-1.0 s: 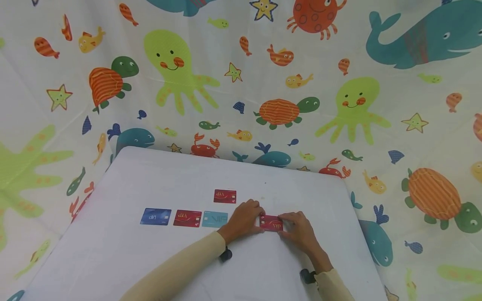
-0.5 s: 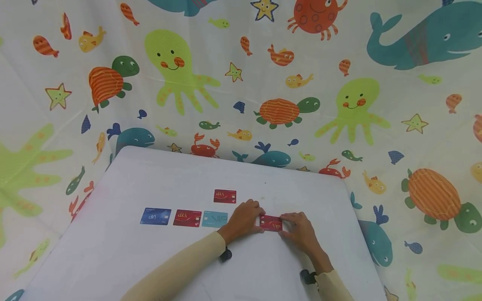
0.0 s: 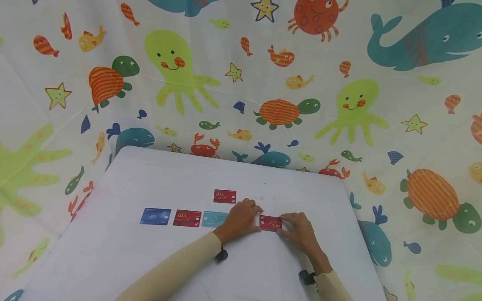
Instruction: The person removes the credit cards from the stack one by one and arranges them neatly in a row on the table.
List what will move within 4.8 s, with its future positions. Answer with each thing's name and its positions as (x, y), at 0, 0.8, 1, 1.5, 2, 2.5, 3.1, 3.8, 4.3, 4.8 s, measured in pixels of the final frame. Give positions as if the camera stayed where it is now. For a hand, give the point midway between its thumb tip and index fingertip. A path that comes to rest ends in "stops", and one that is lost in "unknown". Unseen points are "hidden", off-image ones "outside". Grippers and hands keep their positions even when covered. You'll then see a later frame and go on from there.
left hand: (259, 221) (244, 217) (242, 215) (235, 214) (227, 211) (220, 206) (215, 203) (216, 203) (213, 201) (214, 199)
right hand: (275, 224) (266, 220) (264, 219) (259, 216) (256, 214) (251, 212) (247, 211) (245, 212) (242, 210) (237, 204)

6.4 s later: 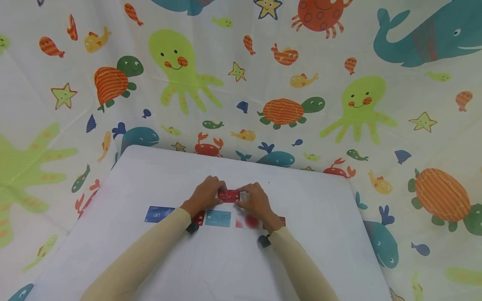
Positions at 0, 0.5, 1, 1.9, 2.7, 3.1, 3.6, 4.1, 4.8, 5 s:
red VIP card: (229, 196) (229, 196) (229, 196) (229, 197) (233, 199) (237, 200) (241, 203) (247, 205) (253, 208) (254, 208)
left hand: (221, 198) (221, 200) (220, 199) (219, 199) (223, 201) (226, 203) (231, 204) (236, 207) (242, 210) (243, 211)
right hand: (231, 197) (229, 197) (229, 196) (231, 199) (236, 201) (240, 202) (244, 205) (250, 207) (256, 211) (257, 212)

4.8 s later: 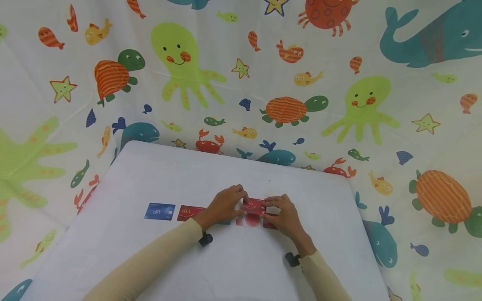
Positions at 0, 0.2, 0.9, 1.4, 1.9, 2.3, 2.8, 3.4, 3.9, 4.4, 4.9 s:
red VIP card: (255, 207) (255, 207) (259, 210) (262, 211) (265, 212) (269, 214) (273, 216) (277, 218) (277, 217) stops
left hand: (243, 209) (244, 210) (248, 212) (251, 214) (255, 216) (258, 217) (262, 219) (266, 221) (267, 221) stops
right hand: (257, 210) (258, 211) (262, 213) (265, 215) (269, 217) (272, 218) (276, 221) (280, 222) (281, 223) stops

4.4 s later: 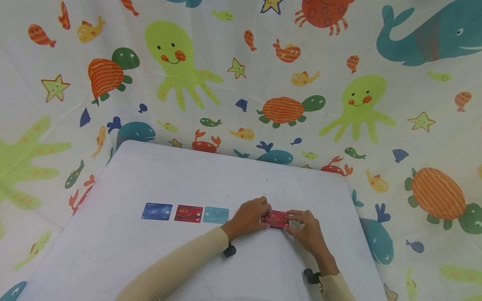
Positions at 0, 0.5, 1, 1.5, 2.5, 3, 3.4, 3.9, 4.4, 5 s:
red VIP card: (277, 218) (279, 219) (283, 220) (287, 220) (292, 221) (294, 220) stops
left hand: (267, 222) (268, 222) (273, 222) (277, 222) (282, 223) (284, 222) (286, 223) (287, 223) (288, 224) (287, 219)
right hand: (281, 223) (282, 223) (286, 224) (291, 223) (297, 223) (299, 222) (302, 224) (302, 225) (302, 225) (303, 220)

